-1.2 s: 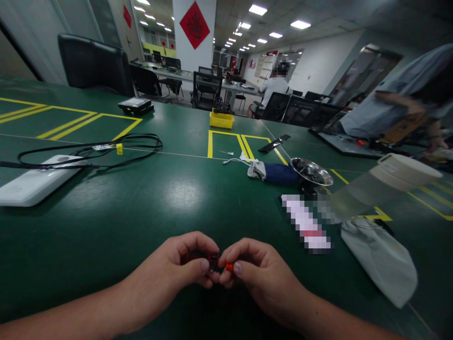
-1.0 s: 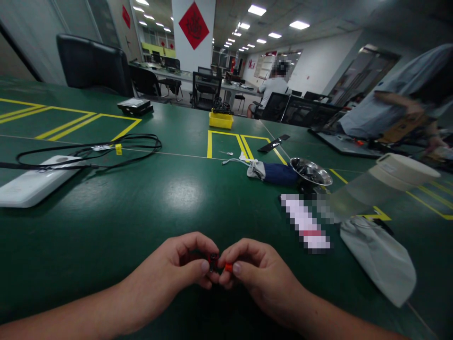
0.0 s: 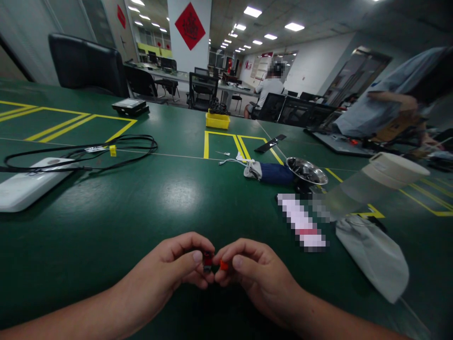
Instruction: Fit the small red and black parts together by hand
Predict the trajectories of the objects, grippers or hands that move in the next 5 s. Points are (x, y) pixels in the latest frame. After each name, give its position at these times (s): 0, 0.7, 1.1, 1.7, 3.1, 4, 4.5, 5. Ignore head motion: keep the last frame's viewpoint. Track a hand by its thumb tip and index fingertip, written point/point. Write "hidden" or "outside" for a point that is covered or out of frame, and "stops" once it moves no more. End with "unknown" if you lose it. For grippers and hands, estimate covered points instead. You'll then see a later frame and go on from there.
left hand: (207, 254)/(216, 252) (206, 254)/(215, 252) (211, 262)/(217, 254) (207, 277)/(213, 272) (211, 267)/(220, 259) (193, 237)/(217, 255) (195, 237)/(218, 256) (212, 278)/(222, 263)
right hand: (234, 261)/(225, 261) (235, 259)/(224, 262) (231, 266)/(225, 263) (231, 279)/(229, 271) (235, 261)/(223, 266) (269, 232)/(225, 263) (264, 234)/(225, 262) (229, 275)/(223, 272)

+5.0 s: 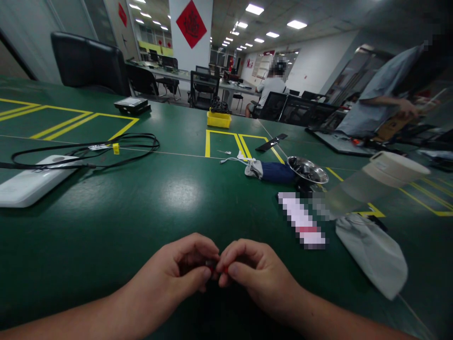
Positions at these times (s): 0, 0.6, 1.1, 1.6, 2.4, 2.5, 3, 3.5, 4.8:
small black switch body: (210, 265) (210, 267) (209, 272) (212, 268) (212, 267) (212, 269) (216, 276) (215, 288) (206, 249)
small red plastic cap: (226, 269) (227, 270) (225, 271) (221, 266) (226, 265) (225, 266) (221, 277) (220, 294) hidden
left hand: (213, 272)/(223, 258) (213, 282)/(224, 259) (212, 280)/(216, 271) (211, 278)/(218, 263) (214, 276)/(214, 265) (211, 277)/(210, 267) (213, 283)/(215, 276) (213, 295)/(221, 285) (208, 249)/(216, 242)
right hand: (230, 270)/(224, 267) (229, 282)/(223, 269) (229, 281)/(227, 271) (245, 248)/(226, 263) (231, 265)/(225, 261) (230, 269)/(227, 263) (226, 286)/(226, 275) (226, 306)/(227, 282) (230, 274)/(220, 249)

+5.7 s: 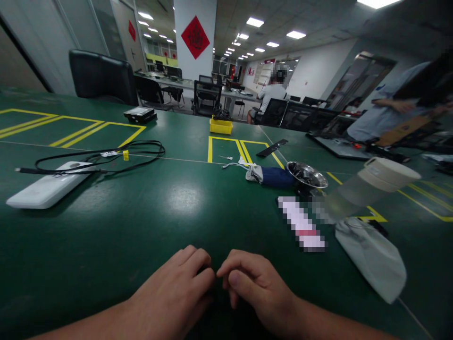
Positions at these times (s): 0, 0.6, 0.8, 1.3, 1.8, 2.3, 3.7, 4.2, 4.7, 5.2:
small black switch body: hidden hidden hidden (210, 246) (222, 251) (234, 256) (230, 265) (228, 270) (226, 265) (223, 252)
small red plastic cap: hidden hidden hidden hidden hidden (222, 252) (224, 265) (223, 272) (223, 265) (221, 259)
right hand: (231, 278)/(220, 282) (227, 285)/(219, 290) (228, 286)/(220, 291) (238, 263)/(229, 251) (235, 259)/(227, 252) (240, 264)/(232, 245) (237, 274)/(226, 254) (235, 280)/(225, 252) (237, 279)/(225, 252) (242, 266)/(234, 240)

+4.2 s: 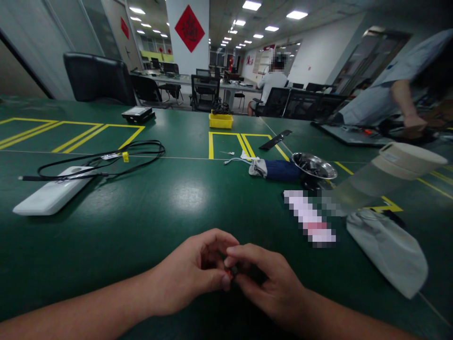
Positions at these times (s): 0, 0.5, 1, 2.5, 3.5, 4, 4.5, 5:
small black switch body: (234, 270) (231, 265) (227, 252) (233, 266) (226, 256) stops
small red plastic cap: (229, 273) (228, 265) (226, 259) (238, 264) (242, 247) (241, 254) stops
left hand: (233, 286)/(240, 254) (234, 280)/(240, 250) (232, 264)/(236, 241) (236, 277)/(231, 268) (227, 251)/(233, 249) stops
right hand: (242, 279)/(229, 253) (244, 278)/(229, 252) (248, 266)/(239, 239) (242, 265)/(233, 264) (247, 249)/(242, 244) (245, 253)/(239, 251) stops

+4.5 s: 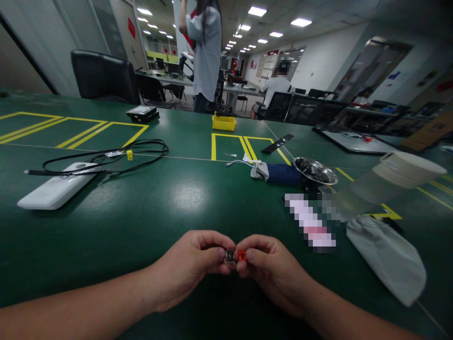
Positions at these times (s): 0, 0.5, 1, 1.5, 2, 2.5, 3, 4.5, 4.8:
small black switch body: (230, 256) (229, 256) (229, 256) (230, 257) (230, 258) (228, 260) (227, 266) (220, 298) (222, 292)
small red plastic cap: (241, 255) (241, 256) (241, 256) (242, 258) (242, 258) (240, 262) (240, 276) (228, 310) (227, 303)
left hand: (231, 254)/(236, 250) (230, 254)/(236, 249) (230, 255)/(236, 250) (231, 256)/(236, 250) (230, 256)/(236, 252) (232, 262)/(236, 254) (228, 272)/(233, 265) (221, 304)/(224, 282) (222, 303)/(226, 284)
right hand: (246, 254)/(239, 250) (246, 254)/(239, 251) (245, 255)/(240, 252) (246, 256)/(240, 251) (247, 258)/(241, 253) (247, 264)/(240, 255) (246, 286)/(241, 268) (230, 320)/(232, 295) (232, 310)/(233, 291)

